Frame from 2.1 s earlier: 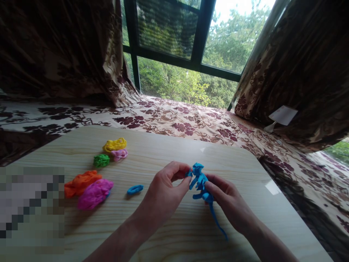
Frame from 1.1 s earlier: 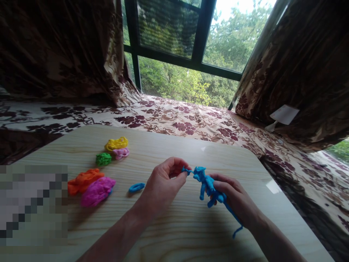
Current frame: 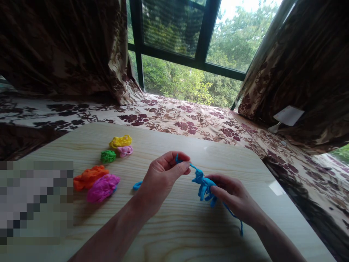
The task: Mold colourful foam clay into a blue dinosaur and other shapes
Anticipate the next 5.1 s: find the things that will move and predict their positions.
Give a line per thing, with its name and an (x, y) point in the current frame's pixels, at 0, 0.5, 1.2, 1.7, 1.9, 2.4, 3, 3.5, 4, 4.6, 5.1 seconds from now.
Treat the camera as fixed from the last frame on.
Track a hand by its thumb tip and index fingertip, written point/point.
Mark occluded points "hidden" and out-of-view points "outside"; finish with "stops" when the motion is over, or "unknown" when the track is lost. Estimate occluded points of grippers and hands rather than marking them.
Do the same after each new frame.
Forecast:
blue clay dinosaur: (207, 186) (211, 177) (210, 180) (214, 180) (213, 177) (210, 179) (210, 181) (209, 183) (210, 180) (205, 183) (206, 183)
small thin blue clay strip: (188, 164) (188, 166) (181, 175) (187, 174) (185, 174) (181, 174) (181, 172) (182, 174) (181, 177) (180, 182) (179, 180)
left hand: (190, 163)/(189, 160) (190, 164)/(192, 162) (199, 172)/(202, 171) (189, 168)/(192, 166) (192, 168)/(195, 171) (194, 172)/(196, 171) (196, 170)/(194, 177) (197, 173)/(196, 177) (190, 164)/(192, 171) (190, 167)/(189, 181) (190, 165)/(190, 173)
right hand: (212, 187)/(204, 179) (214, 181)/(210, 172) (212, 184)/(207, 175) (218, 180)/(209, 172) (216, 182)/(211, 172) (214, 186)/(209, 173) (212, 187)/(207, 174) (210, 190)/(205, 176) (214, 187)/(209, 173) (212, 191)/(205, 176) (212, 190)/(205, 176)

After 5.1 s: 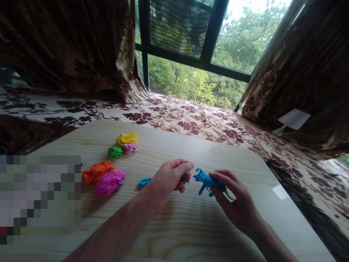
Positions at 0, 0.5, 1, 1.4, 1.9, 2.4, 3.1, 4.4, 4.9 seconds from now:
small thin blue clay strip: (184, 178) (184, 170) (186, 171) (193, 176) (204, 170) (205, 176) (208, 173) (203, 167) (193, 158)
left hand: (195, 164)/(194, 172) (200, 169)/(200, 169) (192, 165)/(195, 163) (196, 167)/(205, 166) (201, 172)/(205, 165) (204, 169)/(208, 172) (208, 175)/(209, 173) (200, 165)/(201, 162) (194, 159)/(193, 151)
right hand: (216, 189)/(210, 175) (217, 188)/(209, 177) (216, 186)/(213, 173) (209, 181)/(204, 174) (215, 175)/(213, 174) (217, 178)/(213, 165) (214, 180)/(211, 176) (212, 186)/(214, 177) (208, 161)/(204, 154)

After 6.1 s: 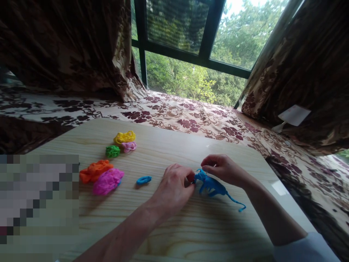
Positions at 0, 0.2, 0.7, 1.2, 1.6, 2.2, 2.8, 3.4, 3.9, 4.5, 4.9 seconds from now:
left hand: (191, 184)/(195, 185) (192, 186)/(195, 186) (197, 186)/(198, 189) (197, 185)/(199, 189) (198, 186)/(200, 190) (200, 185)/(200, 191) (202, 186)/(197, 192) (201, 188)/(196, 193) (202, 188)/(197, 194) (197, 186)/(197, 193) (201, 186)/(201, 195)
right hand: (205, 168)/(202, 169) (206, 167)/(204, 168) (211, 168)/(209, 168) (212, 170)/(210, 171) (213, 171)/(211, 171) (209, 184)/(203, 183) (210, 185)/(201, 185) (208, 186)/(202, 189) stops

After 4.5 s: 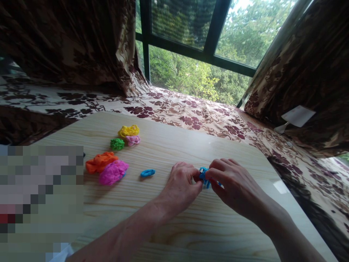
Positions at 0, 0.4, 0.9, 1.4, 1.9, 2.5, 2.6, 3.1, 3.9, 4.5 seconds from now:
blue clay dinosaur: (215, 182) (215, 182) (215, 182) (214, 166) (213, 165) (212, 167) (212, 166) (213, 165) (209, 164) (209, 165)
left hand: (200, 180)/(201, 187) (204, 180)/(204, 188) (203, 177)/(202, 184) (203, 171)/(205, 164) (200, 162)/(205, 160) (203, 165)/(202, 161) (203, 165)/(202, 161) (201, 160)/(205, 157) (203, 164)/(203, 162) (201, 165)/(202, 162)
right hand: (213, 180)/(208, 184) (211, 179)/(208, 182) (222, 173)/(217, 165) (218, 169)/(214, 165) (222, 168)/(214, 160) (218, 170)/(211, 164) (218, 170)/(211, 163) (220, 166)/(212, 160) (213, 171)/(210, 163) (214, 169)/(209, 164)

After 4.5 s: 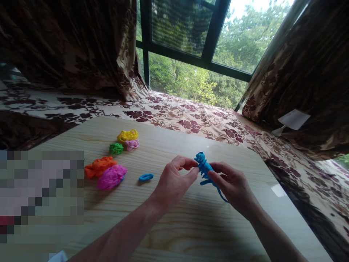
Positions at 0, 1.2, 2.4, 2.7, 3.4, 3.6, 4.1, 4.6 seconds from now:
blue clay dinosaur: (206, 169) (204, 172) (201, 175) (201, 175) (200, 176) (201, 175) (200, 175) (199, 172)
right hand: (211, 173)/(206, 168) (208, 176)/(207, 165) (204, 175)/(198, 172) (204, 174)/(198, 171) (204, 172)/(201, 170) (203, 174)/(201, 172) (204, 173)/(198, 171) (202, 181)/(201, 174)

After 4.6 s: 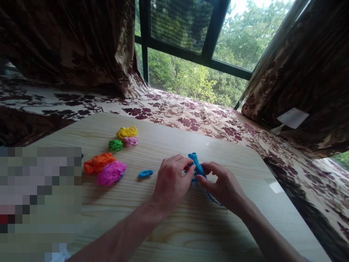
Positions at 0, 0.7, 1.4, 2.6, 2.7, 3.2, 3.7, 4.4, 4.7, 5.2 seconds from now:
blue clay dinosaur: (198, 169) (202, 166) (202, 167) (201, 168) (200, 168) (205, 163) (203, 164) stops
left hand: (194, 167)/(195, 167) (194, 166)/(194, 160) (193, 165)/(196, 162) (194, 165)/(197, 163) (194, 165)/(196, 164) (193, 163)/(194, 156) (194, 166)/(198, 162) (194, 165)/(197, 164) (193, 163)/(196, 161) (194, 165)/(195, 165)
right hand: (202, 177)/(200, 170) (204, 174)/(201, 167) (204, 174)/(201, 169) (204, 177)/(200, 169) (203, 178)/(199, 168) (208, 170)/(205, 163) (207, 174)/(203, 164) (206, 175)/(202, 165) (207, 174)/(203, 164) (204, 177)/(201, 165)

